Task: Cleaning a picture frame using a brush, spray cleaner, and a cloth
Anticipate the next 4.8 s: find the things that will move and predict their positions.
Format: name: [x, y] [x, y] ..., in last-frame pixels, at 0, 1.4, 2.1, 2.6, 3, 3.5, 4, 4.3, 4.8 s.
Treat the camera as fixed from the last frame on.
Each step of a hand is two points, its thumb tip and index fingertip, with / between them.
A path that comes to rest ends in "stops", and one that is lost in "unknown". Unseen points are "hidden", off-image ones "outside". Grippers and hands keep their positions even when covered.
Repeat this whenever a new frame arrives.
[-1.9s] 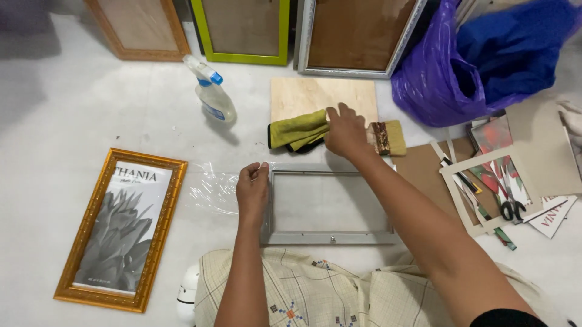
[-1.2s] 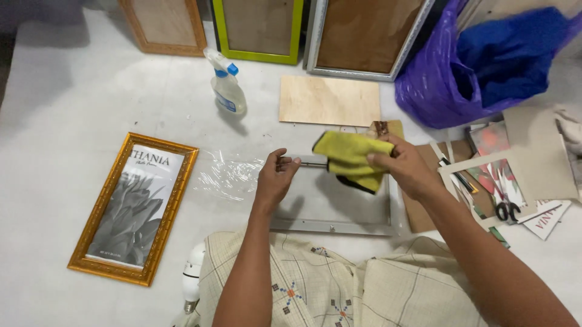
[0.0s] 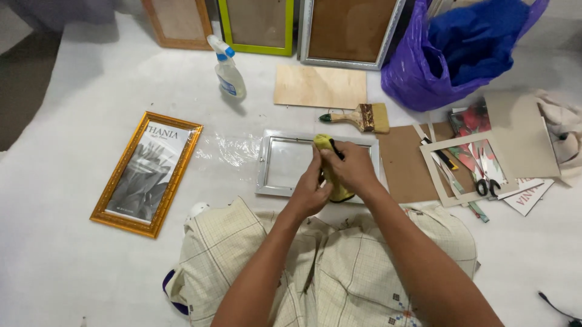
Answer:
yellow-green cloth with black trim: [333, 171] [358, 173] [287, 153] [285, 148] [280, 178] [282, 149] [283, 149] [285, 151] [290, 166]
left hand: [329, 185]/[313, 145] [266, 124]/[260, 123] [265, 149]/[259, 147] [252, 134]/[251, 134] [251, 134]/[252, 133] [254, 138]/[253, 137] [254, 137]/[253, 135] [255, 137]/[248, 132] [258, 141]/[241, 132]
right hand: [323, 152]/[327, 159] [354, 168]/[358, 155] [290, 155]/[282, 149] [290, 154]/[282, 144] [280, 186]/[277, 178] [282, 154]/[275, 143] [281, 157]/[278, 146] [284, 159]/[278, 150] [283, 170]/[277, 163]

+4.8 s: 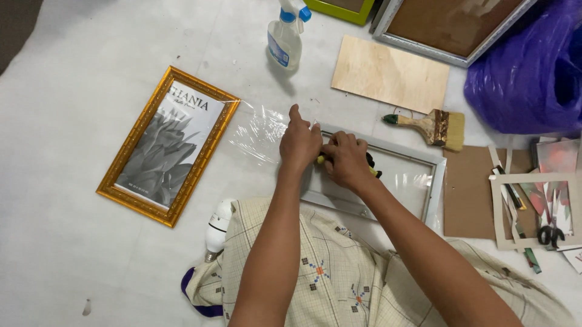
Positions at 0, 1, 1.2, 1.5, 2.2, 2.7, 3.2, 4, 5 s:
yellow-green cloth with black trim: [338, 161] [343, 155] [342, 151] [346, 182] [351, 156] [356, 183] [362, 175] [377, 186] [393, 178]
left hand: [314, 128]/[293, 109] [317, 130]/[297, 111] [319, 132]/[300, 114] [318, 140]/[302, 122] [315, 151]/[302, 133] [313, 153]/[308, 131] [313, 155]/[308, 131] [314, 156]/[309, 132] [399, 202]/[391, 184]
right hand: [328, 164]/[324, 153] [335, 158]/[332, 146] [336, 155]/[332, 141] [331, 194]/[325, 178] [337, 157]/[333, 151] [339, 183]/[337, 176] [345, 177]/[340, 171] [384, 192]/[375, 189] [412, 163]/[415, 153]

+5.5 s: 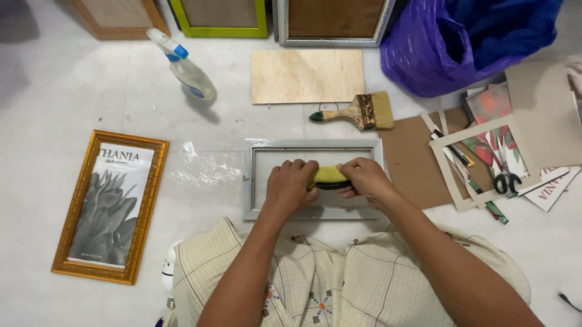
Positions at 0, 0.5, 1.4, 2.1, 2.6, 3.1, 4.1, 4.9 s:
yellow-green cloth with black trim: [329, 177] [321, 182] [315, 176] [327, 172] [275, 107] [265, 102] stops
wide paintbrush with green-tipped handle: [357, 112] [357, 112] [357, 112] [357, 112] [357, 112] [354, 113] [292, 185] [379, 178]
left hand: [315, 190]/[314, 167] [309, 185]/[313, 174] [336, 184]/[340, 174] [350, 189]/[352, 153] [287, 111]/[295, 95] [323, 118]/[321, 115] [301, 204]/[281, 189] [353, 189]/[343, 186]
right hand: [342, 167]/[343, 169] [336, 190]/[332, 181] [419, 142]/[420, 129] [431, 134]/[429, 125] [427, 130]/[423, 124] [422, 131]/[420, 123] [370, 183]/[364, 157] [418, 147]/[407, 128]

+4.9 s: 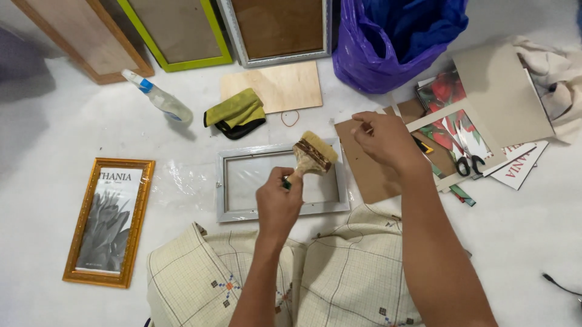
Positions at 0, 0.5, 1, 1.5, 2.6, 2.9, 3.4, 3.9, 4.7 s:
wide paintbrush with green-tipped handle: [309, 161] [296, 177] [314, 135] [308, 141] [295, 169] [302, 175] [269, 173] [291, 165] [217, 186]
left hand: [301, 175]/[296, 175] [286, 157]/[282, 169] [305, 122]/[301, 141] [295, 126]/[291, 148] [298, 153]/[289, 161] [290, 181]/[279, 158] [188, 156]/[186, 157] [201, 151]/[198, 152] [199, 150]/[195, 152]
right hand: [361, 133]/[354, 118] [361, 135]/[353, 118] [357, 133]/[350, 120] [354, 132]/[350, 120] [303, 185]/[298, 151] [295, 181]/[306, 173] [273, 170]/[282, 178] [296, 161]/[301, 161] [232, 180]/[237, 176]

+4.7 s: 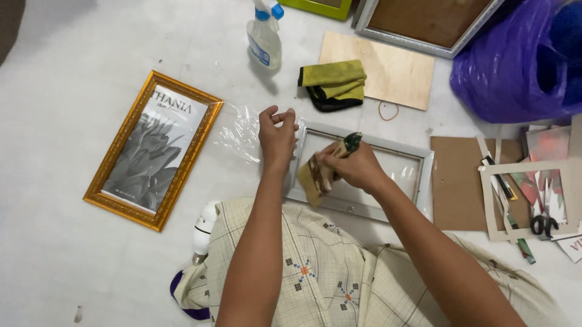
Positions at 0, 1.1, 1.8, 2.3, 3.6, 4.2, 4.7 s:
wide paintbrush with green-tipped handle: [326, 167] [442, 165] [471, 153] [434, 187] [335, 169] [449, 182] [437, 198]
left hand: [291, 112]/[276, 110] [294, 116]/[278, 114] [298, 119]/[280, 117] [299, 121]/[282, 117] [298, 118]/[283, 116] [303, 119]/[287, 116] [305, 120]/[290, 118]
right hand: [320, 160]/[320, 156] [427, 175]/[423, 163] [441, 153]/[441, 143] [417, 187]/[416, 184] [331, 165]/[328, 159] [423, 185]/[420, 174] [409, 200]/[403, 192]

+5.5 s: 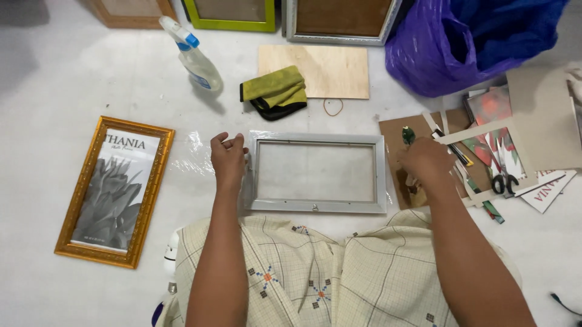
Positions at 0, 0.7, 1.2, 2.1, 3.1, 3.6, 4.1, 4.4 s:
clear spray bottle with blue nozzle: [198, 64] [198, 64] [194, 59] [346, 199] [386, 186] [353, 182] [392, 126] [390, 90]
left hand: [241, 136]/[228, 136] [239, 135]/[208, 135] [203, 51]/[160, 23] [364, 203]/[377, 171] [264, 140]/[250, 137] stops
right hand: [405, 151]/[419, 161] [400, 149]/[417, 147] [382, 137]/[393, 134] [350, 224]/[334, 197] [373, 206]/[369, 178] [340, 201]/[335, 170] [373, 121]/[379, 104] [374, 83]/[390, 75]

